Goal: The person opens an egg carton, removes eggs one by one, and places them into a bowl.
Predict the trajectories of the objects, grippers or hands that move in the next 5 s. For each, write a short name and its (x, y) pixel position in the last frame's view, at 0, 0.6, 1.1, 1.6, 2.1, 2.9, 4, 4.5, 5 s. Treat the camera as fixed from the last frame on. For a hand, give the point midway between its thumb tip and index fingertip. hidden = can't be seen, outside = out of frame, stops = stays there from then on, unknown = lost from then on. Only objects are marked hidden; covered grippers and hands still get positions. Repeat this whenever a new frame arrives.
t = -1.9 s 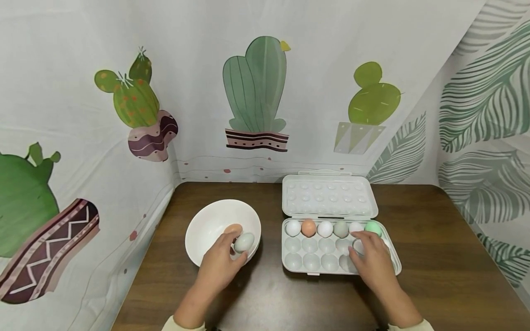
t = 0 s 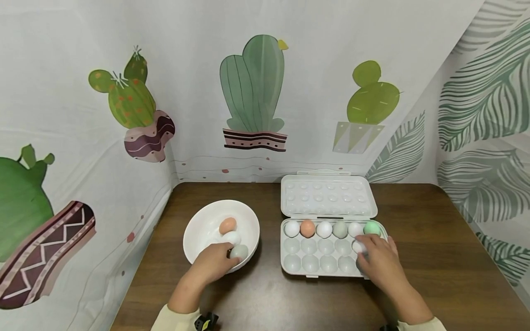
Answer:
white egg: (359, 246) (360, 245) (360, 244) (361, 243) (358, 242) (340, 244) (316, 252) (307, 259) (300, 266)
left hand: (232, 258) (230, 255) (228, 250) (228, 241) (232, 238) (251, 241) (278, 256) (289, 263) (293, 265)
right hand: (351, 244) (352, 245) (353, 245) (353, 243) (350, 241) (334, 245) (309, 253) (300, 259) (293, 265)

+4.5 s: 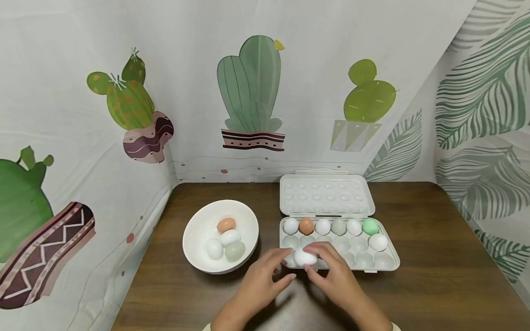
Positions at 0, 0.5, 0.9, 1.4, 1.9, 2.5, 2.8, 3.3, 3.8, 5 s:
white egg: (306, 257) (298, 265) (297, 267) (295, 267) (290, 265) (277, 255) (268, 247) (253, 241) (240, 241) (222, 247)
left hand: (287, 262) (292, 264) (292, 264) (292, 266) (286, 265) (274, 255) (265, 247) (250, 242) (237, 240) (218, 245)
right hand: (298, 257) (291, 263) (289, 266) (288, 266) (294, 261) (306, 254) (311, 252) (325, 246) (338, 243) (358, 239)

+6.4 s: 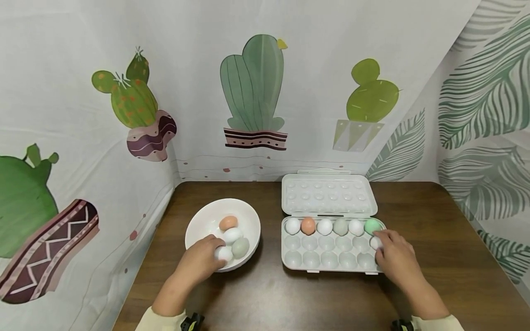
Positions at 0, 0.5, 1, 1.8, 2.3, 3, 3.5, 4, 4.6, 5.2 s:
white egg: (377, 242) (377, 243) (378, 242) (379, 242) (380, 241) (382, 240) (376, 238) (362, 239) (344, 242) (328, 248)
left hand: (220, 254) (222, 259) (222, 257) (222, 254) (221, 252) (220, 248) (222, 237) (231, 236) (253, 243) (269, 251)
right hand: (370, 240) (371, 242) (371, 243) (372, 243) (373, 242) (375, 240) (368, 238) (355, 240) (338, 244) (322, 250)

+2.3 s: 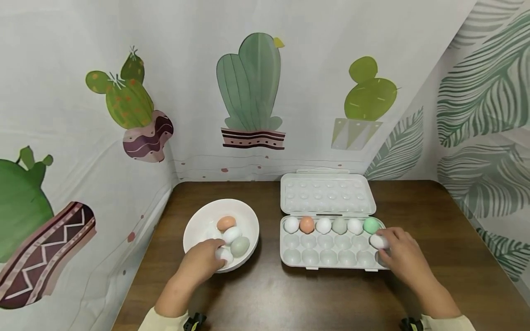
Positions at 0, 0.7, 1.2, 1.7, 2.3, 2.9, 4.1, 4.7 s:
white egg: (379, 241) (381, 240) (375, 237) (360, 239) (342, 243) (326, 249) (302, 265) (297, 268)
left hand: (220, 253) (219, 249) (220, 238) (230, 236) (251, 244) (267, 252) (287, 264) (291, 267)
right hand: (372, 241) (374, 239) (367, 238) (354, 240) (336, 244) (320, 250) (297, 265) (292, 268)

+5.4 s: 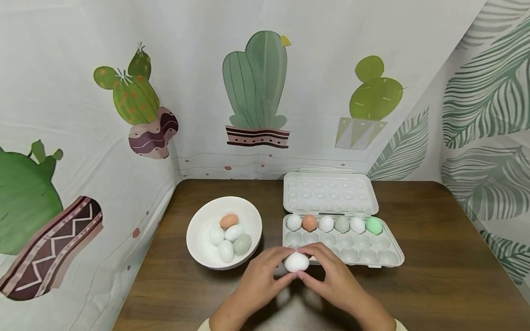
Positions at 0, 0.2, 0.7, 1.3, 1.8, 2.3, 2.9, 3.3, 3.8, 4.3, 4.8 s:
white egg: (296, 262) (291, 256) (267, 238) (245, 229) (232, 233) (231, 242) (234, 248) (237, 249) stops
left hand: (289, 262) (284, 256) (262, 239) (240, 231) (227, 234) (226, 243) (230, 249) stops
right hand: (292, 261) (297, 256) (308, 243) (300, 233) (291, 226) (288, 226) stops

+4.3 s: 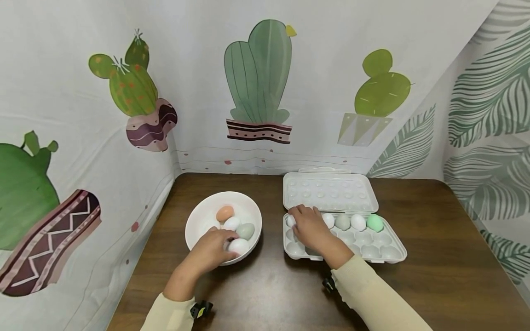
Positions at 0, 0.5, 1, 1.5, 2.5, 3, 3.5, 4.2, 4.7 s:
white egg: (291, 220) (293, 221) (293, 220) (295, 218) (295, 232) (292, 243) (288, 251) (286, 255) (278, 246)
left hand: (233, 246) (232, 247) (231, 244) (231, 236) (253, 234) (268, 244) (277, 251) (280, 253) (272, 247)
right hand: (285, 218) (285, 220) (285, 218) (287, 217) (289, 231) (286, 243) (283, 250) (279, 254) (283, 249)

